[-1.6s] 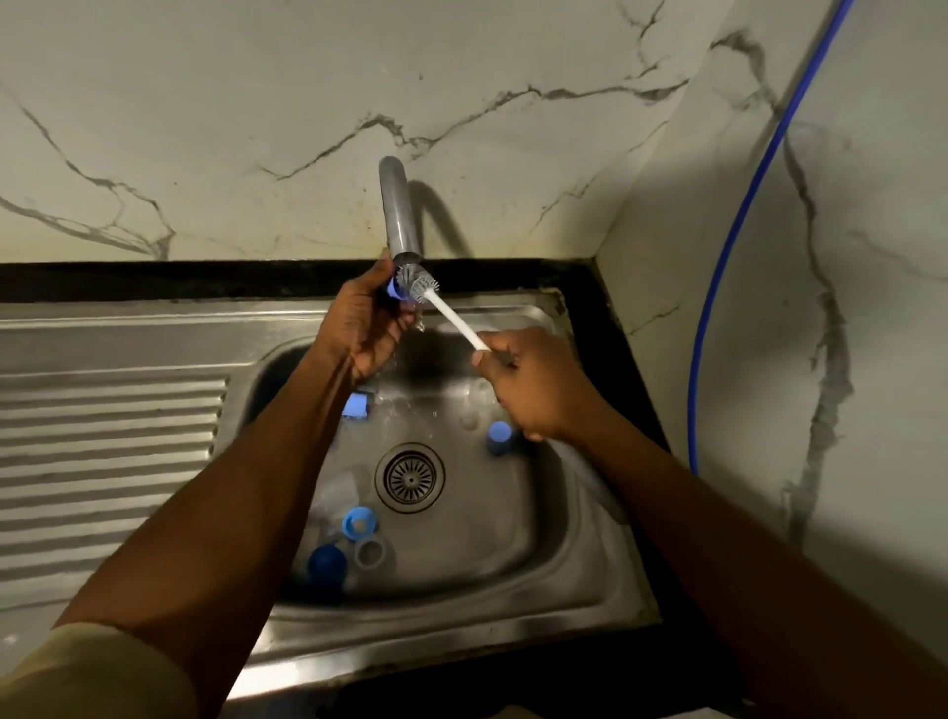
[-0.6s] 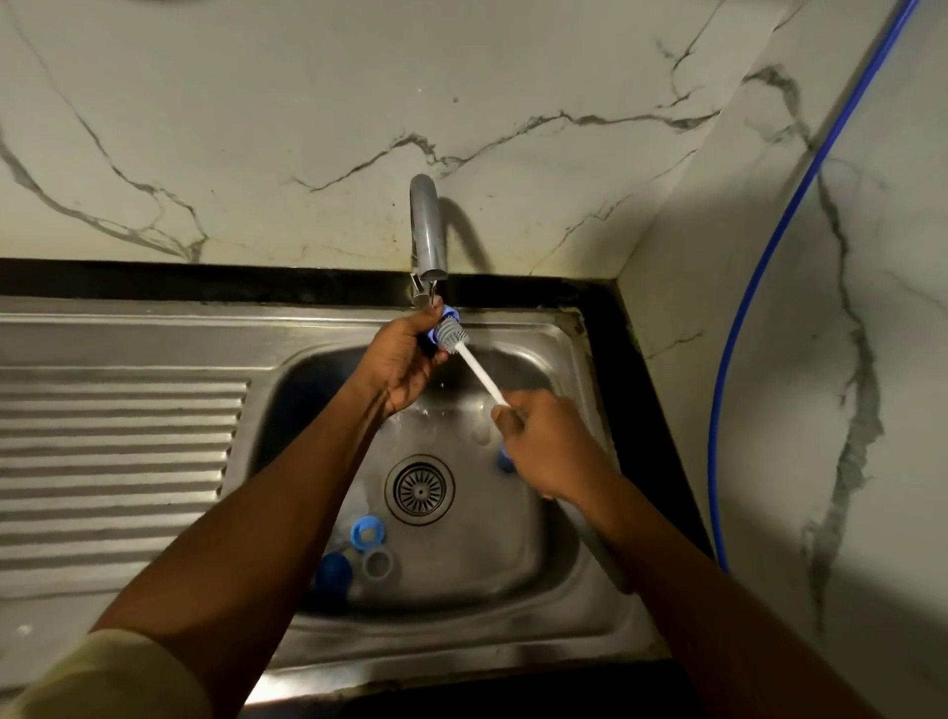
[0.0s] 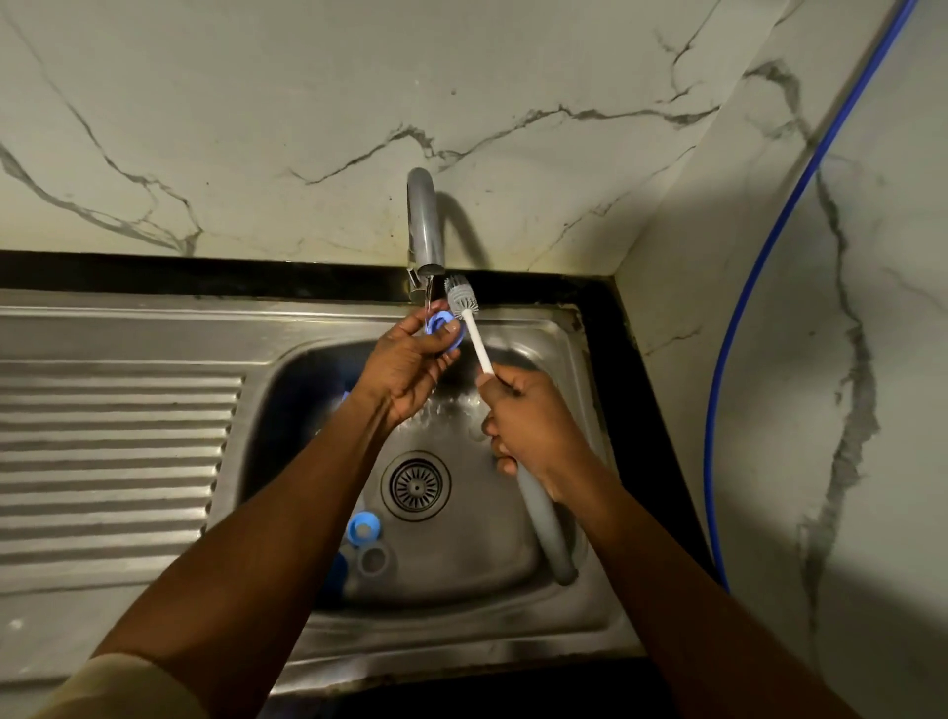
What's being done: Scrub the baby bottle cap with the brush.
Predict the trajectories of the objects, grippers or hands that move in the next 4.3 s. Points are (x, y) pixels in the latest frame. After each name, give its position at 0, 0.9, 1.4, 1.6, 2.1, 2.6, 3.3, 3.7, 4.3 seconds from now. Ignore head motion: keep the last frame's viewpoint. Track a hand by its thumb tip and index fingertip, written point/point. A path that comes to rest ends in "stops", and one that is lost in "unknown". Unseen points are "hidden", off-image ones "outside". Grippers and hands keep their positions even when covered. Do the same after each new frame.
grey and white bottle brush: (499, 403) (468, 417) (470, 412) (476, 403) (465, 431) (474, 410) (473, 399) (480, 422) (477, 409)
blue baby bottle ring: (443, 328) (415, 326) (420, 332) (428, 329) (411, 333) (423, 330) (433, 324) (423, 326) (438, 340)
left hand: (450, 327)/(447, 304) (416, 308)/(428, 309) (425, 310)/(438, 308) (430, 310)/(442, 309) (412, 303)/(422, 307) (425, 312)/(435, 311) (428, 314)/(441, 312) (426, 309)/(437, 306) (438, 321)/(450, 322)
right hand: (484, 373)/(465, 379) (450, 385)/(431, 387) (454, 385)/(435, 390) (465, 374)/(447, 382) (448, 404)/(430, 406) (461, 380)/(445, 388) (461, 368)/(443, 380) (465, 398)/(447, 403) (466, 383)/(452, 388)

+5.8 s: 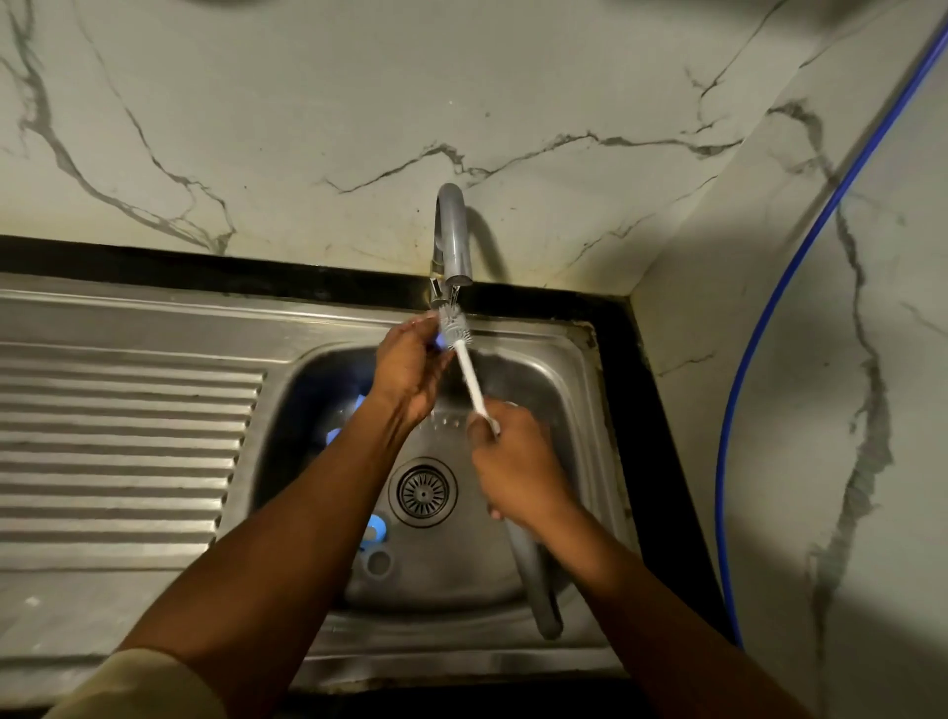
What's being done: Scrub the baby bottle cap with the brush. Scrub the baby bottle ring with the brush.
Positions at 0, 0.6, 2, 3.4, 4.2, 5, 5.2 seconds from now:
grey and white bottle brush: (492, 436) (534, 460) (557, 504) (507, 433) (490, 434) stops
blue baby bottle ring: (441, 336) (472, 448) (490, 458) stops
blue baby bottle cap: hidden (516, 469) (488, 415) (450, 337) (431, 323) (442, 328) (434, 313)
left hand: (441, 320)/(443, 318) (479, 437)/(475, 444) (474, 413)/(474, 420) (447, 320)/(455, 329) (453, 304)/(458, 305) (451, 314)/(456, 316) (454, 297)/(460, 298)
right hand: (475, 412)/(463, 417) (523, 440)/(511, 450) (544, 481)/(526, 478) (483, 403)/(469, 401) (473, 410)/(458, 404) (480, 401)/(464, 396) (471, 397)/(445, 390)

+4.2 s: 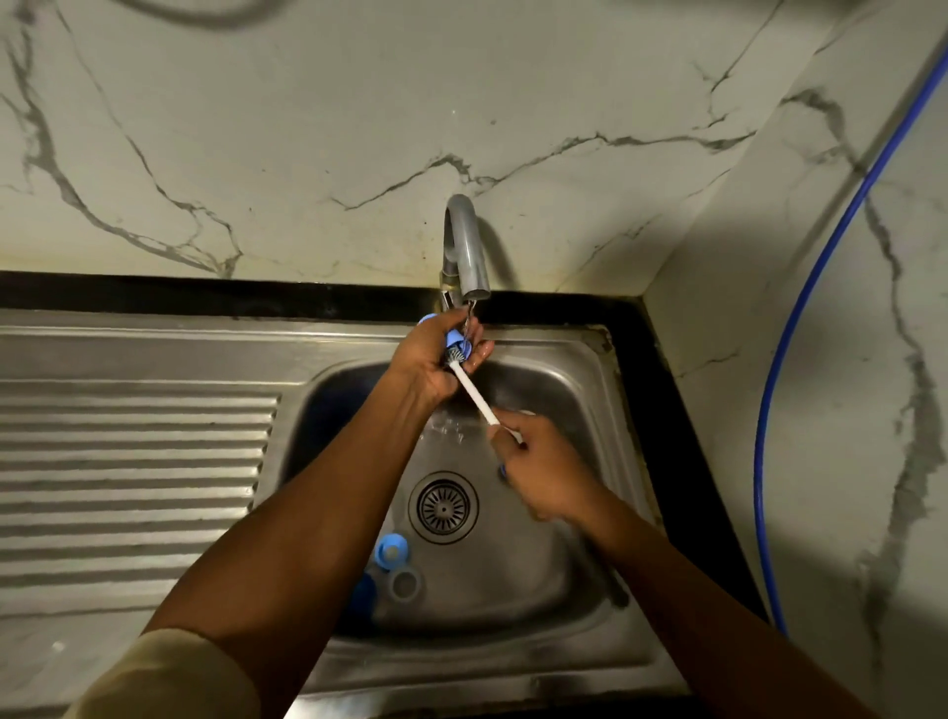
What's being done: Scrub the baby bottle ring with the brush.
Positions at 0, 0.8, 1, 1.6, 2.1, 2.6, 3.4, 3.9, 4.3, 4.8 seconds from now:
blue baby bottle cap: (452, 341) (463, 346) (455, 331) (460, 333) (460, 349) (463, 352) (458, 350) (464, 360) (466, 362) (446, 357)
left hand: (467, 316)/(473, 317) (466, 327)/(471, 329) (468, 309)/(474, 310) (467, 307)/(471, 311) (469, 322)/(472, 326) (475, 328)/(475, 331) (443, 325)/(468, 331) (469, 324)/(478, 334) (459, 328)/(469, 340) (461, 319)/(466, 331)
right hand: (496, 425)/(479, 419) (502, 416)/(485, 411) (494, 413)/(466, 406) (504, 416)/(492, 401) (504, 428)/(488, 425) (514, 429)/(500, 420) (497, 415)/(476, 416) (504, 411)/(487, 413) (502, 428)/(484, 423) (490, 439)/(474, 419)

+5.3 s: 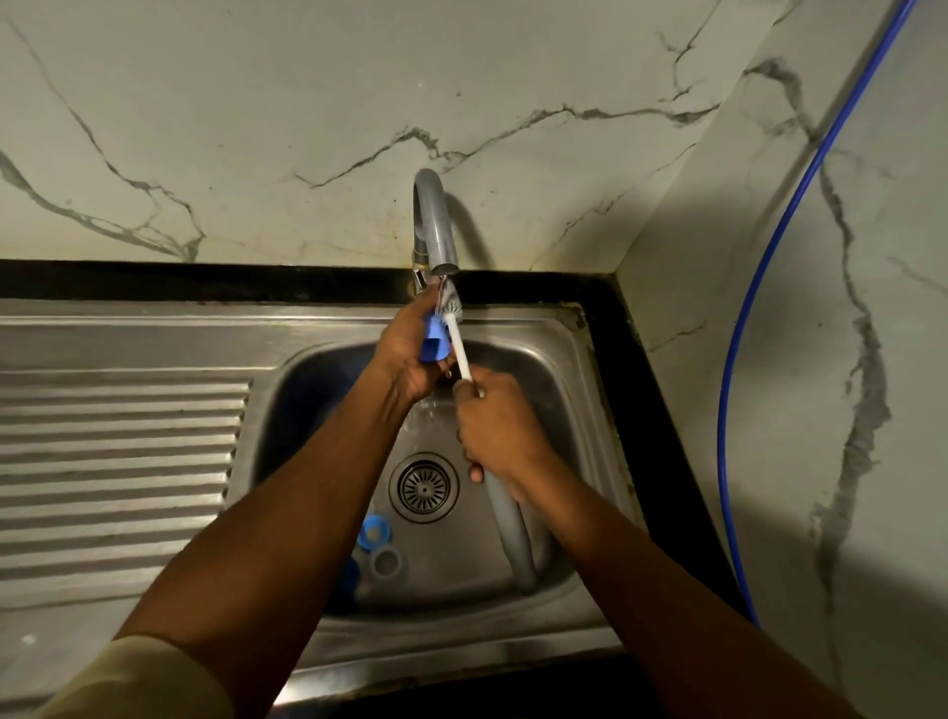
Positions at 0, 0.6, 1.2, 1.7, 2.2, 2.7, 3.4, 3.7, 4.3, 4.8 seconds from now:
grey and white bottle brush: (477, 408) (489, 412) (479, 424) (486, 435) (496, 424) (483, 441) (491, 429) (495, 430) (479, 447) (481, 416)
left hand: (442, 288)/(459, 302) (436, 291)/(455, 308) (438, 289)/(446, 315) (408, 284)/(435, 317) (447, 307)/(464, 324) (433, 300)/(446, 316) (438, 301)/(453, 315) (432, 304)/(456, 315) (434, 323)/(445, 328) (442, 310)/(453, 315)
right hand: (465, 382)/(447, 370) (477, 384)/(459, 378) (463, 397)/(447, 384) (471, 409)/(452, 395) (484, 397)/(466, 387) (470, 418)/(454, 393) (479, 403)/(464, 390) (483, 404)/(469, 394) (463, 412)/(447, 400) (472, 385)/(455, 374)

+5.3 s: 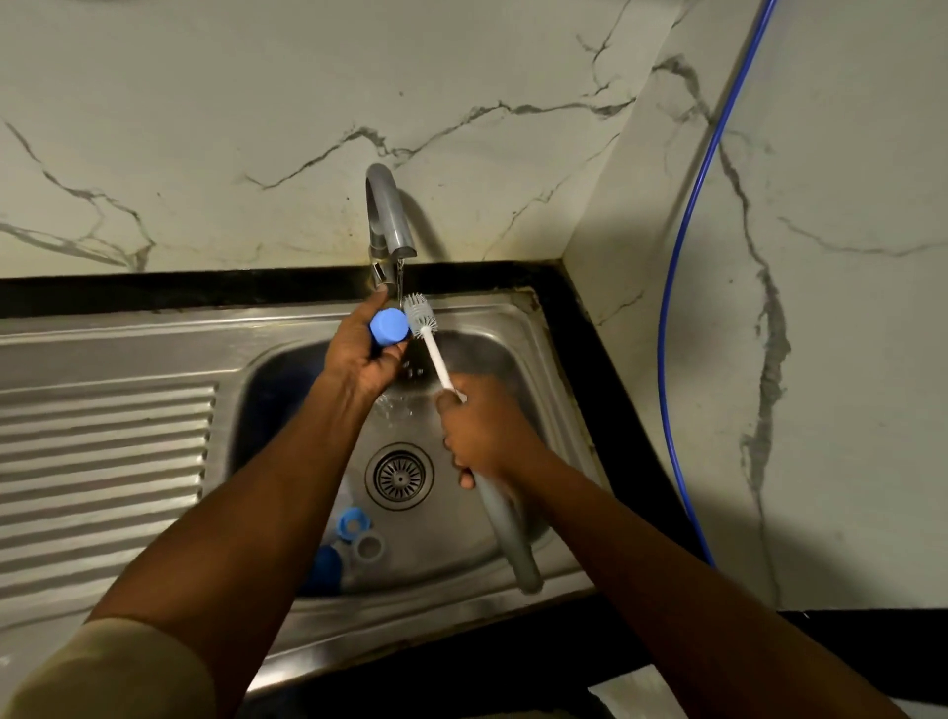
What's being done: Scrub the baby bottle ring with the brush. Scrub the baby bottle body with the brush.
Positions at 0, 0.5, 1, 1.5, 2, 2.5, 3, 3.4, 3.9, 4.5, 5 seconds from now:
grey and white bottle brush: (459, 414) (473, 383) (548, 386) (566, 386) (547, 409) (485, 462) (455, 454) (464, 459) (467, 463) (472, 483) (491, 487)
blue baby bottle cap: (390, 326) (397, 331) (470, 425) (484, 425) stops
clear baby bottle body: (367, 547) (367, 547) (367, 547) (367, 547) (367, 547) (367, 547) (367, 547) (367, 547) (367, 547) (384, 515) (397, 490)
clear baby bottle body: hidden hidden (319, 499) (319, 499) (319, 499) (319, 499) (327, 458) (335, 416) (339, 403) (375, 362) (375, 362)
left hand: (392, 288)/(399, 296) (412, 295)/(420, 302) (495, 422)/(487, 424) (493, 423)/(474, 420) (487, 432)/(486, 436) (422, 472)/(423, 477) (323, 509)/(317, 477) (334, 451)/(323, 426) (345, 455)/(340, 457) (402, 519)/(363, 533) (412, 477)/(389, 488)
right hand: (445, 390)/(432, 403) (463, 367)/(459, 382) (536, 374)/(526, 385) (548, 371)/(541, 366) (533, 394)/(524, 405) (468, 452)/(455, 458) (434, 443)/(421, 436) (445, 449)/(436, 433) (449, 453)/(437, 441) (454, 470)/(441, 459) (476, 473)/(466, 464)

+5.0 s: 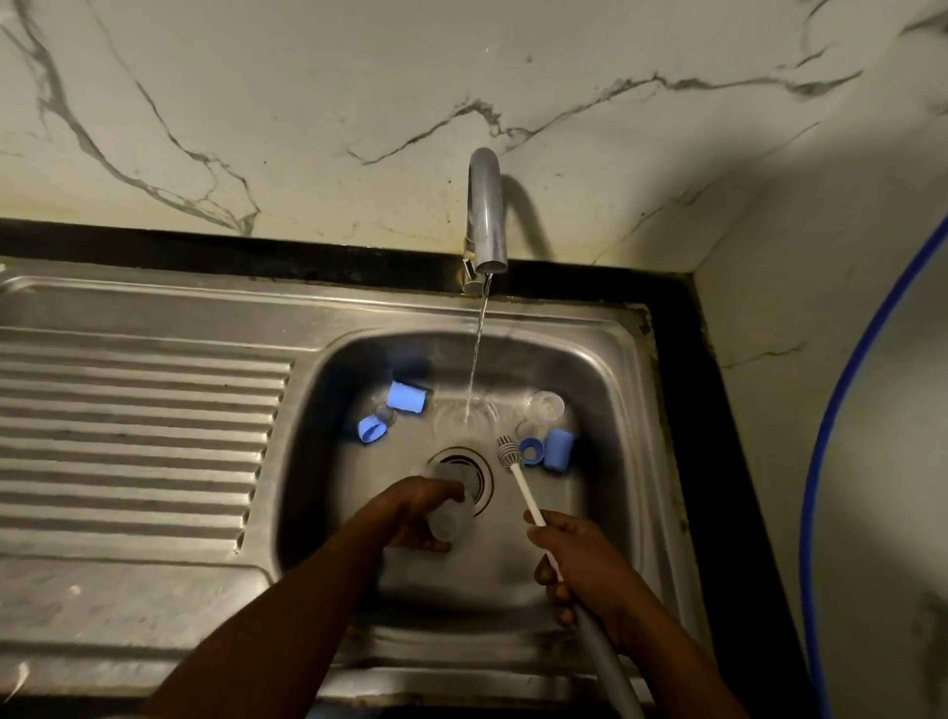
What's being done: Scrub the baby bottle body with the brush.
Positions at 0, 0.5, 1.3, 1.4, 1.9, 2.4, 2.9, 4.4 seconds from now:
grey and white bottle brush: (550, 546) (555, 540) (540, 528) (544, 526) (555, 516) (555, 520) (560, 532) (533, 430)
clear baby bottle body: (449, 507) (454, 488) (464, 471) (470, 452) (366, 388) (354, 405) (385, 415) (478, 327)
left hand: (467, 498)/(443, 500) (469, 493)/(445, 464) (477, 491)/(451, 455) (479, 489)/(455, 448) (397, 399)/(382, 394) (373, 395)/(355, 396) (419, 426)/(390, 409) (477, 306)/(503, 322)
right hand: (534, 526)/(526, 508) (541, 523)/(533, 505) (525, 502)/(512, 492) (530, 500)/(517, 491) (537, 490)/(522, 482) (537, 493)/(522, 484) (542, 506)/(527, 494) (504, 371)/(477, 382)

